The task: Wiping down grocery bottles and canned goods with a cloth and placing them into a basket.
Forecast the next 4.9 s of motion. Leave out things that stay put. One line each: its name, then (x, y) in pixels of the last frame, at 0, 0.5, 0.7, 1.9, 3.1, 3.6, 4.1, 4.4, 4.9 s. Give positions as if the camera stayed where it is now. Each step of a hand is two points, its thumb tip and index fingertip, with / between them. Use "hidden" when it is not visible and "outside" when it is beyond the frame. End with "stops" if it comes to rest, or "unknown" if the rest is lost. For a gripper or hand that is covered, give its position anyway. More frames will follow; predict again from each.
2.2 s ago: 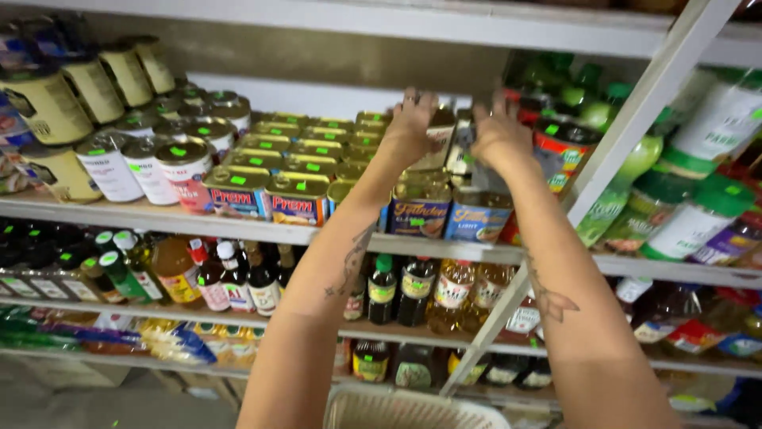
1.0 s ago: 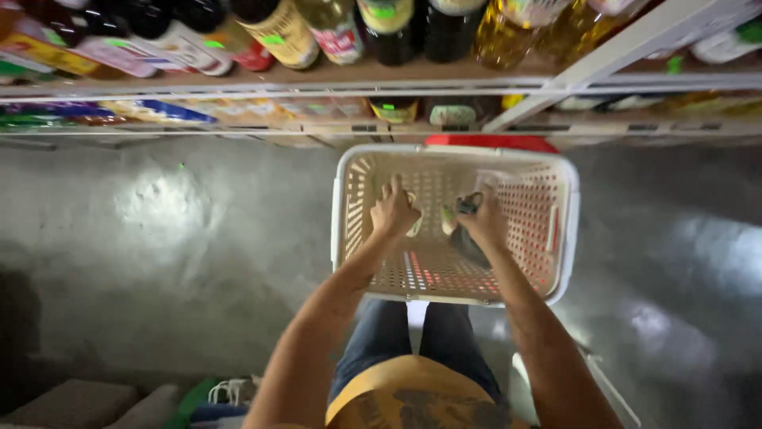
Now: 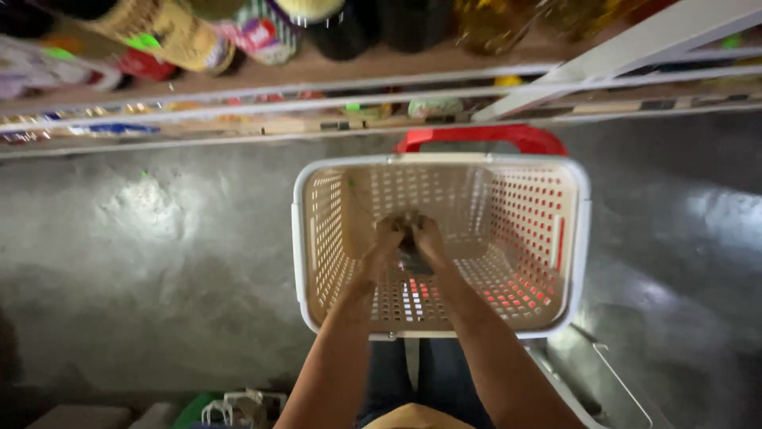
gray cloth: (413, 256) (515, 216) (539, 206) (474, 197) stops
gold rectangular tin: (411, 232) (433, 226) stops
short stack of red San Marcos cans: hidden hidden hidden hidden (495, 224) (465, 251) (482, 233) (482, 233) hidden
left hand: (403, 220)/(396, 213) (513, 251)/(508, 227) (519, 250)/(520, 223) unknown
right hand: (410, 218)/(418, 222) (546, 208)/(563, 206) (606, 192)/(610, 198) unknown

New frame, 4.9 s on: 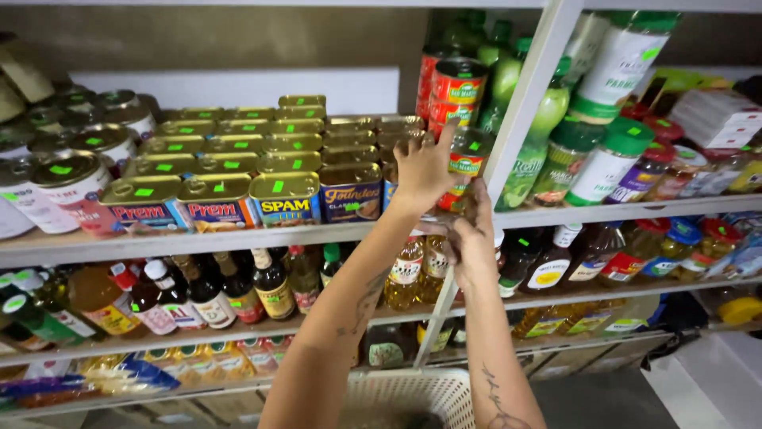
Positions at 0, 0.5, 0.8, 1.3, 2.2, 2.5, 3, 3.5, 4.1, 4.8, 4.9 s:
short stack of red San Marcos cans: (466, 158) (466, 151) (468, 145) (469, 185) (450, 232) (382, 392) outside hidden hidden hidden hidden
red San Marcos can: (454, 200) (451, 200) (451, 202) (462, 218) (491, 307) (427, 391) outside hidden hidden hidden hidden
left hand: (469, 181)/(454, 126) (460, 178)/(447, 137) (468, 167)/(456, 131) (455, 209)/(453, 174) (451, 265)/(429, 202) (395, 393)/(372, 385) outside outside (450, 174)/(452, 168) (444, 177)/(451, 131) (445, 182)/(458, 123)
right hand: (450, 222)/(479, 182) (439, 224)/(472, 176) (442, 223)/(472, 182) (472, 189)/(497, 178) (485, 324)/(515, 300) (420, 399)/(433, 380) outside (423, 413)/(414, 412) (466, 191)/(463, 197) (459, 162)/(466, 143) (460, 166)/(470, 140)

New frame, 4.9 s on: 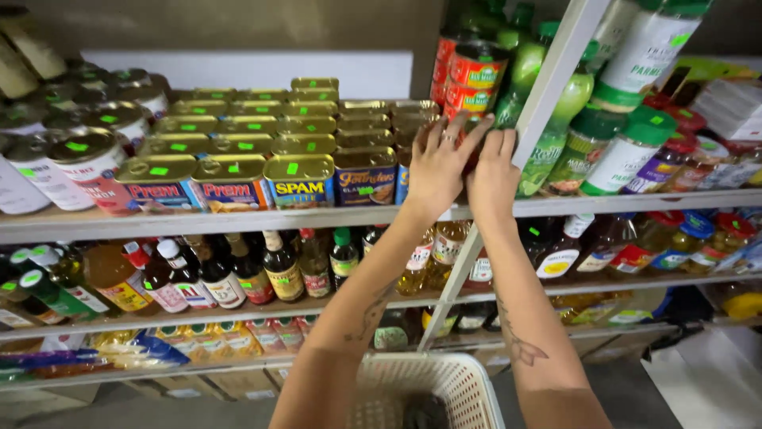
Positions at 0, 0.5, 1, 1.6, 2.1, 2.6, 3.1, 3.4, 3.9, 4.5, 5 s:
red San Marcos can: (472, 149) (478, 176) outside hidden hidden hidden hidden hidden hidden hidden hidden
short stack of red San Marcos cans: (476, 77) (476, 77) (476, 77) (476, 77) (476, 77) (484, 78) (476, 99) (442, 323) outside outside hidden
left hand: (466, 177)/(483, 117) (459, 194)/(452, 154) outside (423, 423)/(421, 412) (464, 108)/(459, 64) (500, 96)/(483, 51) (488, 141)/(456, 89) (446, 359)/(410, 285) outside outside (435, 348)/(448, 303)
right hand: (482, 160)/(494, 134) (504, 189)/(505, 170) outside (422, 400)/(414, 388) (471, 134)/(503, 96) (485, 125)/(507, 91) (448, 160)/(535, 104) (425, 369)/(473, 301) outside outside (444, 318)/(440, 301)

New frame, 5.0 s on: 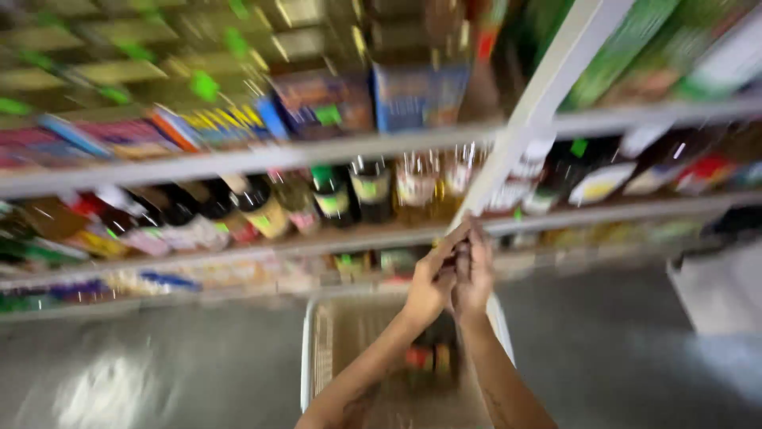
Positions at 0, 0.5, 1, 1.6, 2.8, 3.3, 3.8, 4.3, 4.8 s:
red San Marcos can: hidden outside outside outside (392, 363) (389, 363) hidden hidden hidden
red San Marcos can: hidden hidden outside outside (421, 368) (420, 371) hidden hidden hidden
short stack of red San Marcos cans: hidden hidden hidden hidden hidden hidden (477, 31) outside (477, 1)
left hand: (449, 279)/(467, 229) outside outside outside (408, 374)/(380, 357) (394, 379)/(396, 361) (447, 203)/(451, 176) outside outside
right hand: (462, 245)/(458, 224) outside outside outside (429, 366)/(422, 356) (423, 378)/(423, 376) (454, 200)/(452, 180) outside outside

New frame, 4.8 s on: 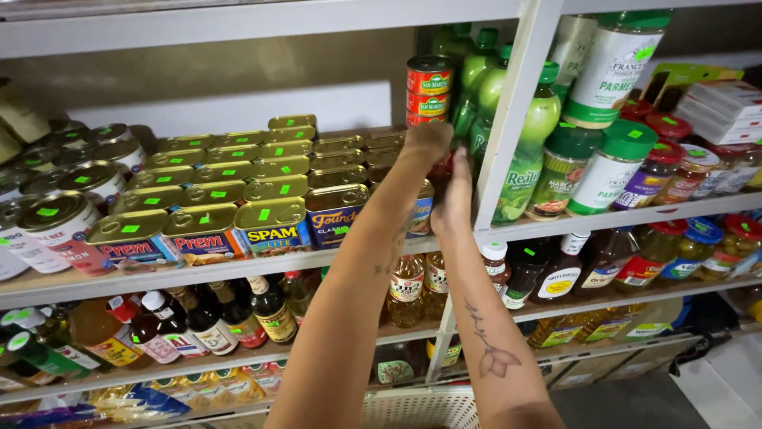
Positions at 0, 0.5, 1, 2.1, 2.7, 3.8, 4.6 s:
short stack of red San Marcos cans: (442, 162) (449, 126) (418, 418) hidden hidden hidden hidden
short stack of red San Marcos cans: (430, 89) hidden hidden hidden (425, 94) (402, 147) outside
left hand: (439, 145)/(438, 147) (433, 122)/(428, 119) (405, 396)/(405, 381) (403, 370)/(408, 376) (419, 96)/(388, 66) (409, 175)/(372, 130) outside
right hand: (461, 147)/(450, 143) (439, 170)/(461, 128) outside/(429, 392) (421, 371)/(411, 352) (429, 116)/(451, 83) (389, 160)/(432, 128) outside

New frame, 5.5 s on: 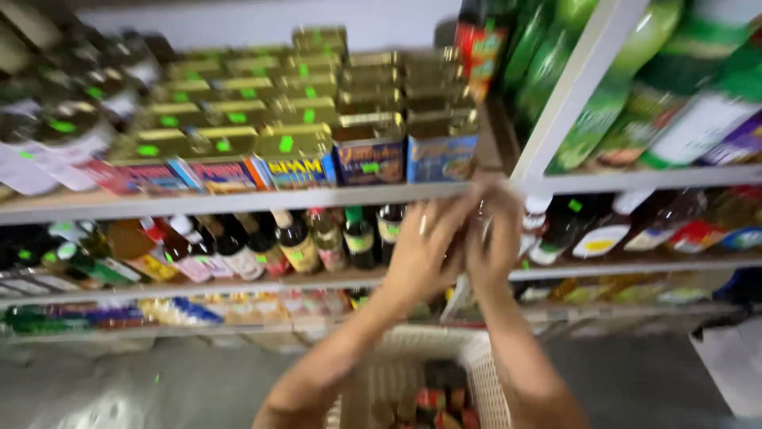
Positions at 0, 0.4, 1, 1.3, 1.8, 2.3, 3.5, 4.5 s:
short stack of red San Marcos cans: (480, 50) (486, 42) (480, 55) (488, 31) (473, 4) (398, 310) hidden hidden
red San Marcos can: hidden hidden hidden hidden hidden hidden (462, 84) (488, 85)
left hand: (468, 234)/(475, 197) (479, 24)/(468, 5) (489, 55)/(470, 24) (497, 36)/outside outside (416, 348)/(380, 287) (444, 230)/(446, 197) (476, 57)/(476, 63)
right hand: (471, 213)/(473, 203) (494, 32)/(491, 35) (493, 38)/(484, 50) (519, 14)/(497, 23) (458, 55)/outside (402, 347)/(423, 296) (450, 200)/(453, 173) (507, 32)/(502, 48)

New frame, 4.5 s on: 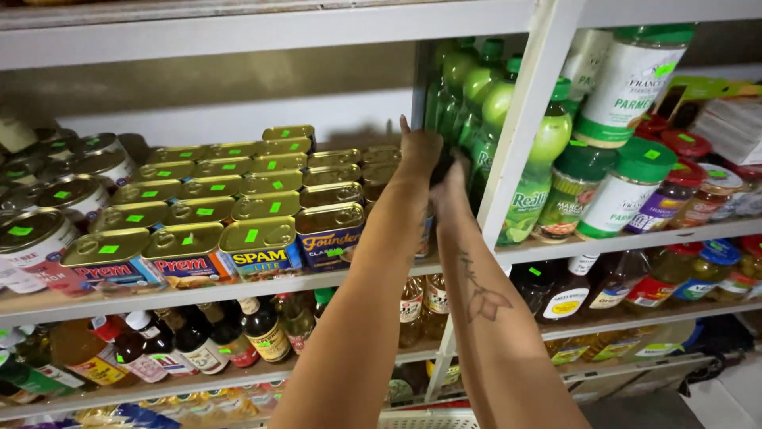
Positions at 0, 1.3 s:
red San Marcos can: (441, 167) outside
left hand: (427, 145)/(428, 149) outside
right hand: (449, 126)/(448, 137) outside

